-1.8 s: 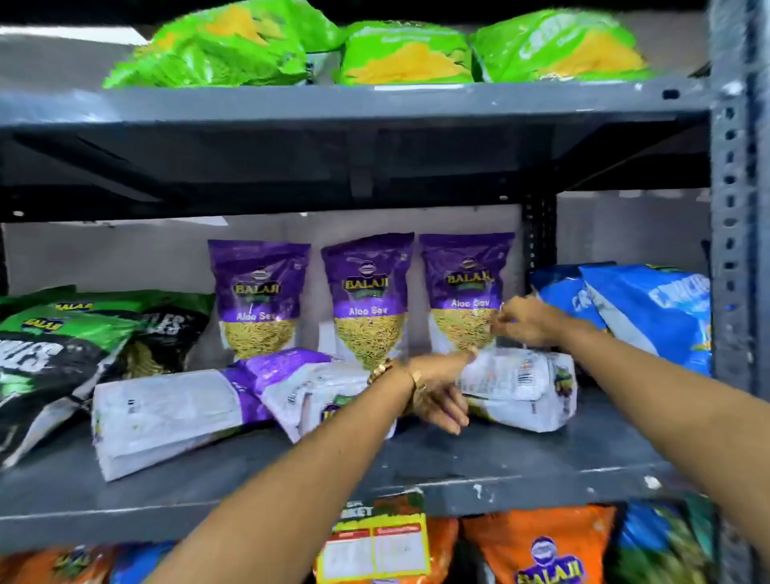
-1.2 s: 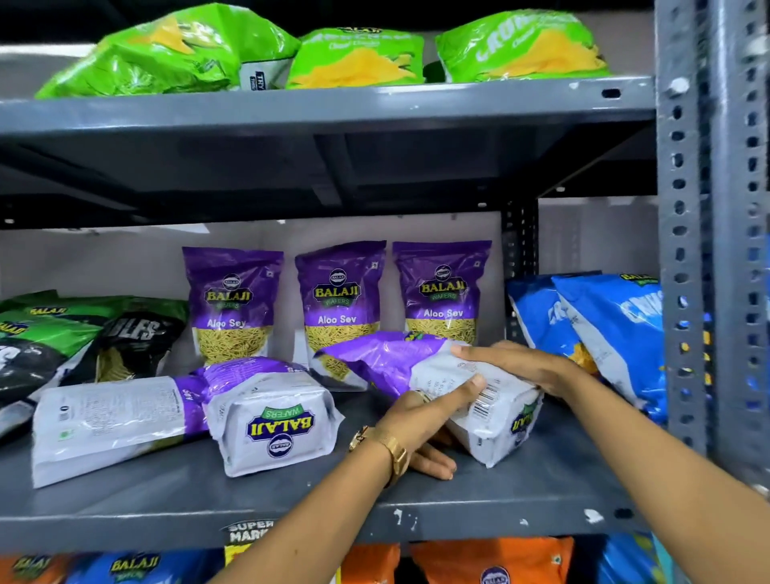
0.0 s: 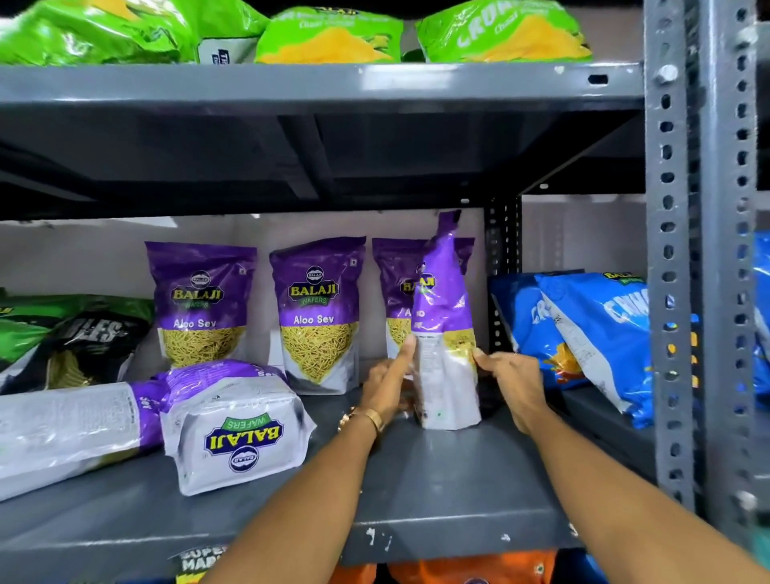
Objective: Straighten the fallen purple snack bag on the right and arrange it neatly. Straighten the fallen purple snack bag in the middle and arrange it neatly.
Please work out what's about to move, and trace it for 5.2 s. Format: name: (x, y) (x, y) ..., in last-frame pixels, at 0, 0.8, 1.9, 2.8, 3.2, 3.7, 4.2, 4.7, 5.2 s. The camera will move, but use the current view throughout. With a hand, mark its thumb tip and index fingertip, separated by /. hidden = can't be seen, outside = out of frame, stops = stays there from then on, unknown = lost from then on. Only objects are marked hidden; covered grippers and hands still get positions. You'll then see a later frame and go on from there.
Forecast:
purple Aloo Sev snack bag: (443, 331) (433, 322) (478, 326) (504, 337) stops
purple Aloo Sev snack bag: (231, 421) (231, 421) (231, 421) (231, 421) (228, 402) (310, 326) (300, 330) stops
left hand: (417, 337)/(415, 372) (421, 385)/(394, 365) (474, 451)/(423, 420) (199, 353)/(156, 367) (217, 394)/(203, 436) (297, 393)/(282, 368) (269, 348)/(269, 379) (281, 350)/(272, 354) (276, 364)/(254, 366)
right hand: (471, 352)/(483, 372) (447, 359)/(450, 372) (509, 423)/(505, 405) (261, 319)/(291, 356) (241, 374)/(264, 395) (310, 373)/(338, 355) (330, 354)/(324, 364) (289, 362)/(328, 347) (299, 368)/(328, 355)

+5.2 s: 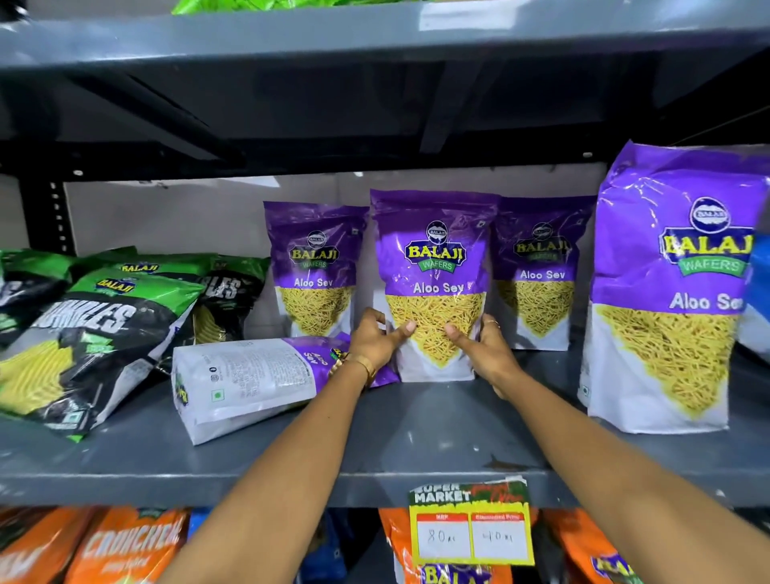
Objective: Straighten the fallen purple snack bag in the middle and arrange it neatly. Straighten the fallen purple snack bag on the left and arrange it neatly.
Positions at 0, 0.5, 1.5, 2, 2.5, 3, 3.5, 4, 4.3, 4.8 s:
purple Aloo Sev snack bag: (433, 289) (463, 299) (475, 300) stops
purple Aloo Sev snack bag: (265, 382) (265, 382) (265, 382) (242, 360) (282, 294) (303, 292) (288, 291) stops
left hand: (415, 324)/(390, 325) (434, 351)/(401, 345) (240, 319)/(220, 337) (223, 327)/(228, 360) (278, 347)/(258, 335) (279, 341)/(262, 335) (271, 326)/(299, 329) (286, 326)/(272, 328) (269, 334)/(262, 346) (266, 374)/(261, 366)
right hand: (442, 328)/(459, 316) (478, 355)/(493, 330) (256, 352)/(290, 428) (197, 364)/(243, 401) (326, 353)/(307, 339) (345, 315)/(340, 330) (270, 353)/(342, 319) (284, 352)/(317, 323) (302, 364)/(320, 342) (302, 374)/(329, 350)

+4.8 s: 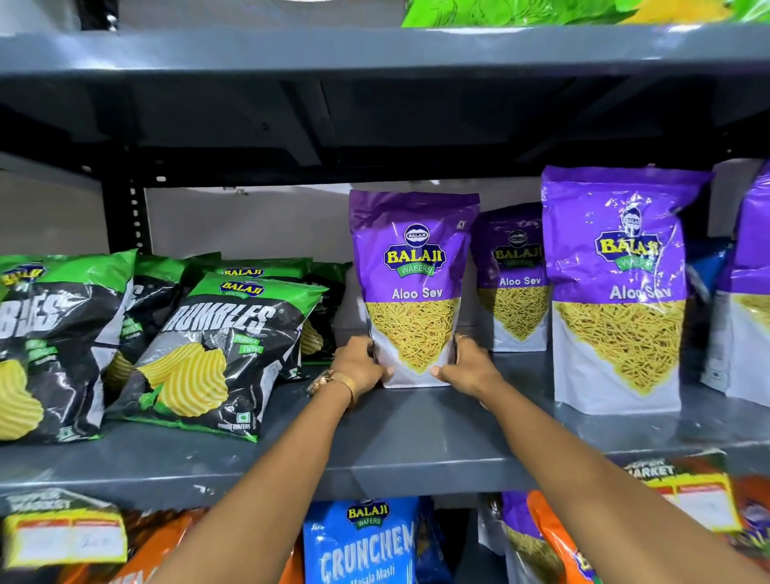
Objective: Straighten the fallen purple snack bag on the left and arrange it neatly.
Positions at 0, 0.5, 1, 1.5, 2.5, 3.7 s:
purple Aloo Sev snack bag: (741, 295) (741, 295) (741, 295) (741, 295) (741, 295) (706, 280)
left hand: (392, 371)/(381, 364) (402, 397)/(379, 374) (400, 398)/(378, 379) (391, 412)/(370, 392) (635, 356)/(573, 333) outside/(736, 332)
right hand: (430, 370)/(444, 347) (449, 399)/(462, 356) (450, 404)/(463, 360) (448, 412)/(464, 354) (637, 385)/(639, 343) outside

